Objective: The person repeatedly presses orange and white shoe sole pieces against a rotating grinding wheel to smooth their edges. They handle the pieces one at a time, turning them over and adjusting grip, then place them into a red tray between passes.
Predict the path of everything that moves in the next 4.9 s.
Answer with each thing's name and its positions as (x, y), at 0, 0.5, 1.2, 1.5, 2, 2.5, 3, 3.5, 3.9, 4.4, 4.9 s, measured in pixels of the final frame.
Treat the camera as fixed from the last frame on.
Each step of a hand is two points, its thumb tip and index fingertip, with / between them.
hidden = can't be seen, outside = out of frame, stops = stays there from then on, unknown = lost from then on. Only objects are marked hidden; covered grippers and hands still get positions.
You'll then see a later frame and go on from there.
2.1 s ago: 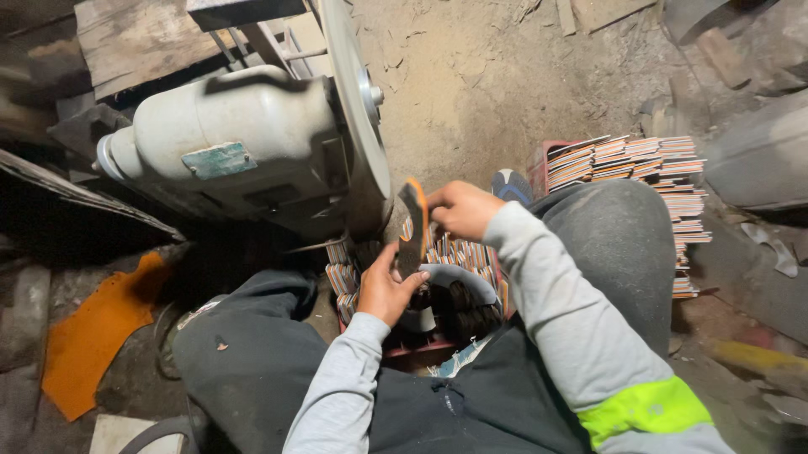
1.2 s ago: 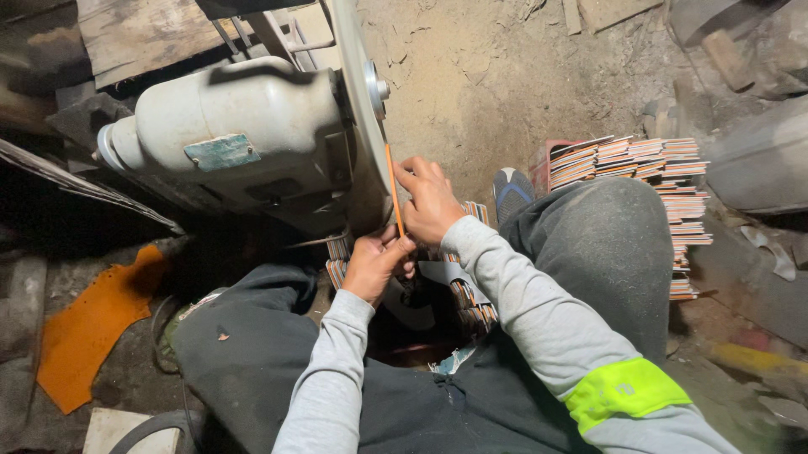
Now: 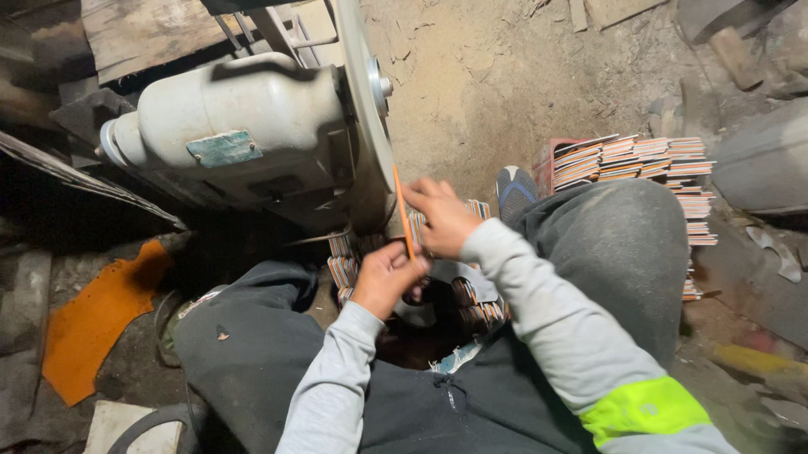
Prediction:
orange curved sole piece: (403, 213) (433, 233) (403, 183) (397, 174) (397, 182) (404, 195) (399, 196) (405, 198) (398, 183) (412, 217) (397, 180)
left hand: (426, 262)/(425, 254) (464, 281)/(436, 272) (429, 234)/(421, 228) (422, 211)/(415, 214) (420, 228)/(417, 225) (433, 249)/(425, 228) (424, 247)/(421, 232) (431, 251)/(424, 237) (421, 227)/(421, 226) (437, 275)/(413, 255) (421, 228)/(415, 226)
right hand: (425, 225)/(398, 186) (452, 245)/(445, 219) (422, 180)/(400, 156) (426, 175)/(394, 139) (428, 191)/(394, 157) (425, 190)/(403, 173) (428, 201)/(399, 176) (426, 200)/(406, 184) (422, 190)/(397, 167) (438, 214)/(417, 204) (420, 182)/(392, 161)

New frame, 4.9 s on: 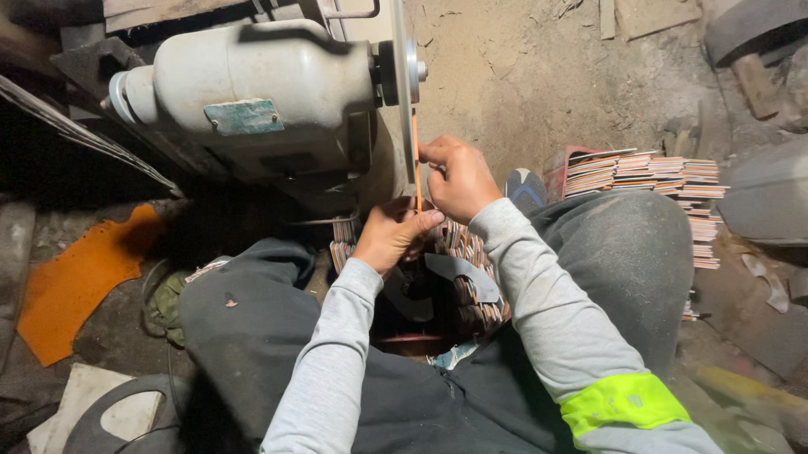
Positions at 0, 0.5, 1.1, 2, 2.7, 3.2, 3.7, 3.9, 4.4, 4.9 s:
orange curved sole piece: (417, 166) (441, 220) (450, 184) (414, 174) (432, 188) (417, 195) (448, 222) (438, 235) (458, 211) (415, 169)
left hand: (436, 217)/(429, 216) (418, 272)/(402, 223) (453, 253)/(428, 219) (424, 218)/(428, 206) (439, 238)/(429, 213) (429, 247)/(435, 225) (433, 267)/(414, 233) (432, 268)/(416, 240) (446, 278)/(419, 230) (427, 217)/(429, 213)
right hand: (439, 172)/(413, 147) (482, 193)/(456, 191) (447, 207)/(464, 199) (435, 185)/(416, 148) (450, 188)/(431, 165) (437, 207)/(414, 167) (471, 214)/(464, 189) (476, 227)/(459, 185) (452, 212)/(464, 191) (426, 169)/(416, 144)

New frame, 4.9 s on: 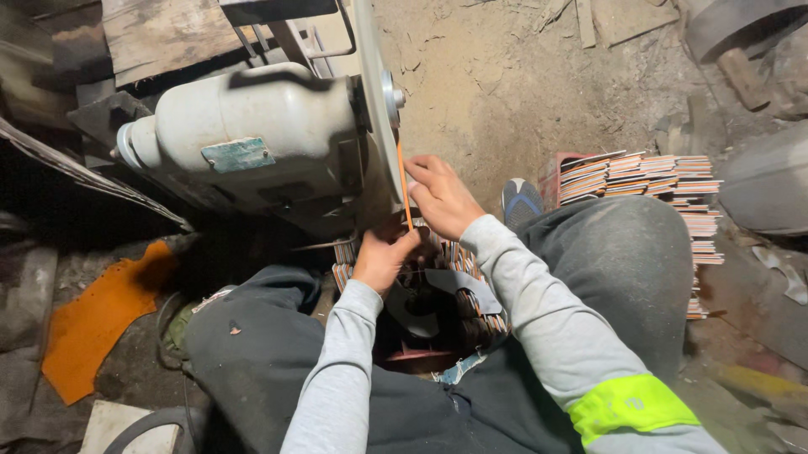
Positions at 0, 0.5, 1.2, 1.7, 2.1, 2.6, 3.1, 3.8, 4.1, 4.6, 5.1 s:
orange curved sole piece: (404, 187) (420, 233) (400, 188) (419, 202) (401, 188) (428, 215) (401, 181) (441, 238) (432, 227) (400, 185) (416, 232)
left hand: (420, 232)/(423, 228) (419, 281)/(405, 247) (417, 233)/(420, 224) (428, 255)/(412, 227) (418, 239)/(420, 224) (431, 276)/(415, 246) (417, 221)/(417, 209) (459, 276)/(433, 252) (444, 271)/(414, 220) (417, 220)/(419, 206) (431, 276)/(414, 245)
right hand: (415, 186)/(403, 161) (449, 228)/(422, 215) (420, 194)/(399, 162) (444, 202)/(423, 181) (423, 196)/(401, 161) (456, 220)/(431, 201) (423, 190)/(402, 151) (461, 239)/(451, 217) (456, 200)/(452, 191) (429, 181)/(398, 152) (447, 221)/(425, 213)

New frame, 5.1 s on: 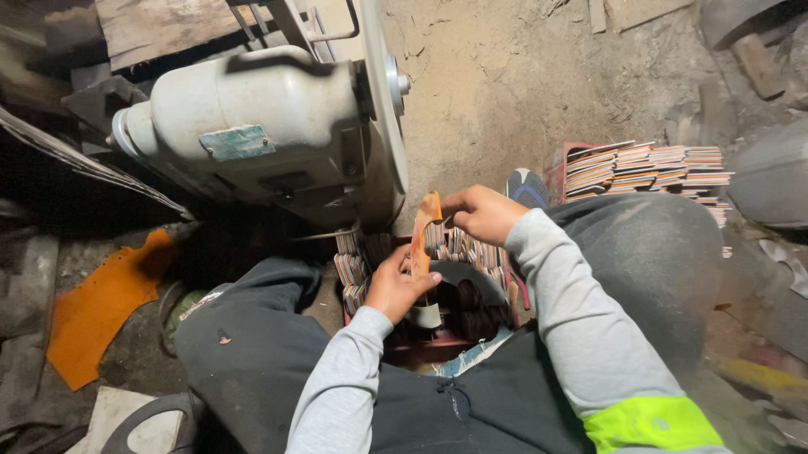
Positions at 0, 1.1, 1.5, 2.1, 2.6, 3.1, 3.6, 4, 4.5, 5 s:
orange curved sole piece: (422, 232) (419, 209) (411, 220) (420, 226) (413, 198) (417, 221) (441, 234) (455, 216) (407, 181) (409, 200)
left hand: (437, 276)/(419, 245) (437, 254)/(430, 223) (432, 264)/(429, 237) (444, 269)/(407, 241) (426, 241)/(434, 221) (423, 270)/(391, 233) (419, 275)/(408, 230) (450, 269)/(410, 227) (423, 231)/(421, 212) (425, 253)/(425, 232)
right hand: (454, 222)/(431, 213) (440, 202)/(423, 184) (435, 217)/(412, 198) (465, 214)/(443, 205) (435, 201)/(414, 173) (465, 228)/(449, 218) (464, 212)/(451, 194) (459, 222)/(469, 215) (431, 189)/(413, 163) (431, 209)/(410, 185)

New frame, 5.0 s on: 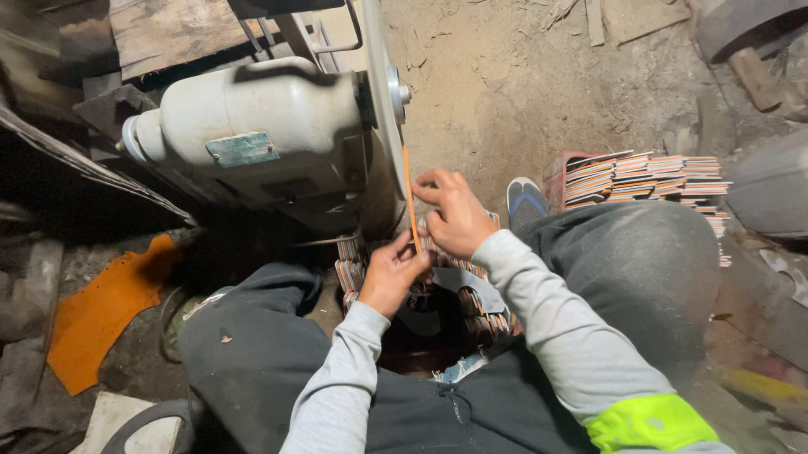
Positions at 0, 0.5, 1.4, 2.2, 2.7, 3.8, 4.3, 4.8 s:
orange curved sole piece: (412, 204) (433, 225) (457, 275) (461, 276) (479, 254) (497, 298) stops
white-gray curved sole piece: (468, 279) (468, 279) hidden (398, 285) (398, 285) (452, 286) (438, 220) (410, 184)
left hand: (427, 257)/(427, 237) (425, 279)/(414, 244) (433, 302)/(419, 280) (419, 313)/(418, 315) (422, 312)/(421, 315) (440, 297)/(429, 276) (441, 282)/(445, 263) (423, 229)/(424, 220)
right hand: (434, 214)/(413, 190) (457, 235)/(442, 225) (466, 274)/(462, 260) (469, 277)/(472, 269) (490, 281)/(497, 270) (479, 304)/(476, 293) (452, 206)/(453, 165) (428, 190)/(410, 159)

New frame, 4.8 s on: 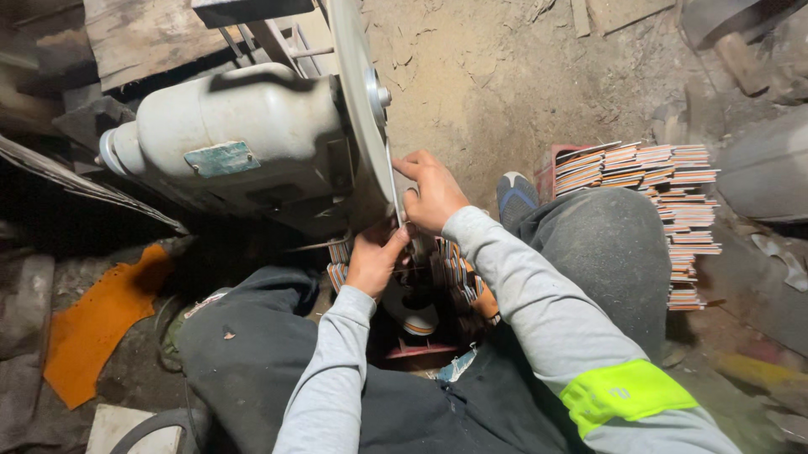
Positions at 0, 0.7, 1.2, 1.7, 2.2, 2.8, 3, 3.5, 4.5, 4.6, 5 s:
white-gray curved sole piece: (394, 187) (413, 227) (392, 194) (406, 201) (393, 206) (399, 185) (394, 192) (414, 231) (415, 235) (416, 226) (394, 190)
left hand: (409, 230)/(410, 221) (419, 276)/(403, 247) (405, 243)/(405, 226) (421, 252)/(419, 232) (411, 256)/(417, 246) (415, 236)/(417, 222) (409, 237)/(411, 236) (416, 284)/(394, 250) (415, 286)/(401, 254) (423, 283)/(407, 252) (408, 229)/(412, 221)
right hand: (413, 191)/(393, 162) (434, 231)/(418, 209) (411, 197)/(393, 170) (426, 207)/(406, 182) (417, 216)/(394, 182) (420, 200)/(399, 162) (415, 204)/(390, 162) (440, 242)/(421, 220) (443, 264)/(414, 225) (438, 254)/(416, 214) (415, 205)/(391, 156)

